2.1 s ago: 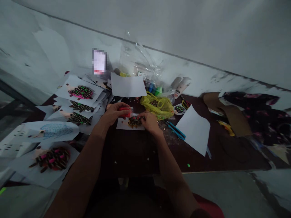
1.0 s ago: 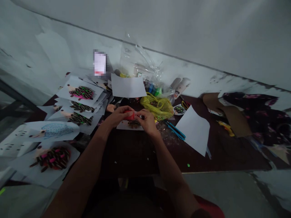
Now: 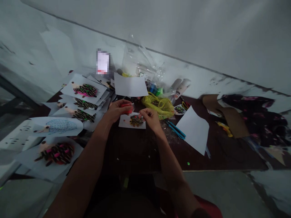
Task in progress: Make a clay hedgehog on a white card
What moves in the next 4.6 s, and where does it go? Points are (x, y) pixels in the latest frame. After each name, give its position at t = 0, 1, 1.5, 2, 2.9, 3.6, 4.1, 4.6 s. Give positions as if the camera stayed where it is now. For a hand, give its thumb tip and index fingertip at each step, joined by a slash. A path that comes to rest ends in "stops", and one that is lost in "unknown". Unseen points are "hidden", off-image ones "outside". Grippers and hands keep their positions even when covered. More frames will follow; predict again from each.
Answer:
small packet of red clay: (128, 108) (128, 109) (128, 108) (128, 108) (128, 108) (132, 114) (133, 114) (130, 111)
left hand: (133, 107)/(130, 104) (133, 108)/(131, 105) (133, 107)/(131, 104) (133, 108)/(131, 104) (133, 107)/(130, 104) (137, 113)/(136, 111) (137, 114)/(137, 110) (135, 109)/(133, 107)
right hand: (139, 111)/(138, 114) (137, 114)/(138, 118) (136, 117)/(137, 119) (135, 119)/(133, 119) (138, 119)/(133, 118) (137, 114)/(135, 113) (138, 114)/(135, 113) (147, 111)/(144, 110)

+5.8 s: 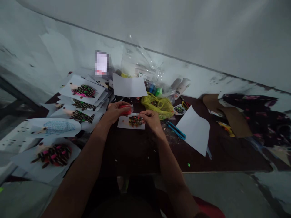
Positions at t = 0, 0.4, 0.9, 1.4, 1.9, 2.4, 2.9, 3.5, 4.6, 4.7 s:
small packet of red clay: (127, 110) (127, 110) (127, 109) (127, 109) (127, 110) (127, 109) (127, 110) (128, 111) (146, 104) (145, 106)
left hand: (132, 107)/(130, 106) (132, 108)/(130, 105) (131, 107)/(130, 105) (132, 108)/(129, 105) (132, 107)/(129, 105) (132, 108)/(129, 106) (132, 108)/(129, 105) (132, 109)/(130, 106) (126, 110)/(130, 109) (126, 111)/(130, 110)
right hand: (138, 113)/(139, 115) (139, 117)/(138, 117) (140, 117)/(138, 118) (140, 119)/(136, 118) (138, 119)/(135, 119) (140, 119)/(135, 119) (140, 119)/(133, 118) (140, 116)/(134, 113) (151, 106)/(148, 109) (149, 106)/(149, 106)

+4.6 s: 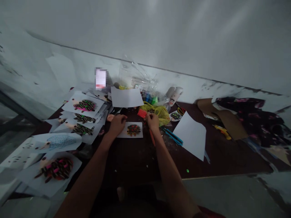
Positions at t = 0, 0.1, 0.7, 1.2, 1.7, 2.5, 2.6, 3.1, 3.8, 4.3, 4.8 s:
white card with yellow clay hedgehog: (130, 130) (130, 130) (130, 130) (131, 130) (132, 129) (135, 126) (136, 122) (121, 101) (101, 95) stops
left hand: (124, 120)/(127, 119) (124, 120)/(128, 119) (120, 123)/(124, 121) (120, 124)/(125, 121) (120, 123)/(125, 122) (117, 114)/(121, 115) (114, 113)/(119, 115) (128, 124)/(132, 125) (128, 126)/(131, 126) (128, 126)/(132, 126) (127, 123)/(131, 123)
right hand: (147, 115)/(145, 118) (146, 115)/(145, 115) (145, 121)/(143, 122) (143, 124)/(141, 122) (141, 122)/(140, 122) (144, 120)/(144, 121) (145, 118)/(145, 120) (132, 100)/(132, 102) (110, 94)/(109, 91) (114, 99)/(110, 98) (123, 103)/(121, 101)

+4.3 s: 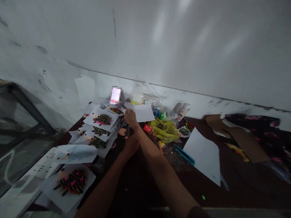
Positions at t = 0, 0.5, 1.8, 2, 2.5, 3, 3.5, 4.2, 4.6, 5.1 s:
blank white paper sheet: (141, 113) (141, 113) (145, 116) (148, 119) (148, 148) (143, 160) (144, 153) (144, 155) (145, 156) (146, 153)
left hand: (137, 140)/(141, 140) (137, 137)/(141, 138) (140, 119)/(139, 119) (139, 122)/(138, 120) (132, 142)/(133, 140) (130, 144)/(130, 143) (126, 143)/(130, 138) unknown
right hand: (126, 114)/(122, 112) (135, 118)/(132, 116) (142, 139)/(139, 141) (147, 136)/(143, 134) (152, 133)/(148, 135) (152, 147)/(146, 146) (150, 151)/(148, 151) (150, 148)/(151, 146) (150, 150)/(151, 147) (149, 142)/(147, 139)

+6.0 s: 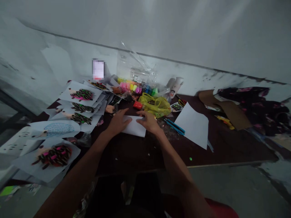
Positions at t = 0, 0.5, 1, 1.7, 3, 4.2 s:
blank white paper sheet: (134, 126) (132, 117) (132, 119) (130, 119) (132, 125) (132, 124)
left hand: (130, 118)/(128, 109) (126, 110)/(121, 110) (126, 109)/(124, 111) (125, 108)/(124, 109) (128, 118)/(130, 116) (125, 112)/(121, 108)
right hand: (136, 120)/(135, 113) (139, 111)/(141, 105) (140, 111)/(143, 113) (140, 110)/(145, 116) (139, 118)/(139, 118) (139, 112)/(143, 117)

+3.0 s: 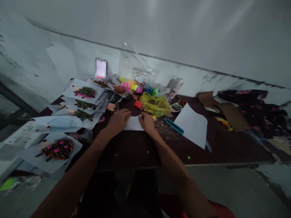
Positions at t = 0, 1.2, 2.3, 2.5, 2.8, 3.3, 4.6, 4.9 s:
blank white paper sheet: (132, 124) (133, 122) (130, 124) (129, 123) (129, 123) (126, 124) (132, 123) (132, 123)
left hand: (129, 116)/(131, 114) (126, 110)/(122, 106) (128, 114)/(128, 115) (126, 113)/(126, 114) (124, 114)/(125, 114) (124, 114)/(126, 115) (127, 123)/(128, 115) (127, 123)/(128, 115)
right hand: (140, 116)/(139, 117) (140, 111)/(143, 115) (133, 115)/(131, 114) (136, 114)/(135, 115) (140, 115)/(138, 113) (128, 122)/(129, 115) (127, 131)/(126, 120) (123, 140)/(128, 125)

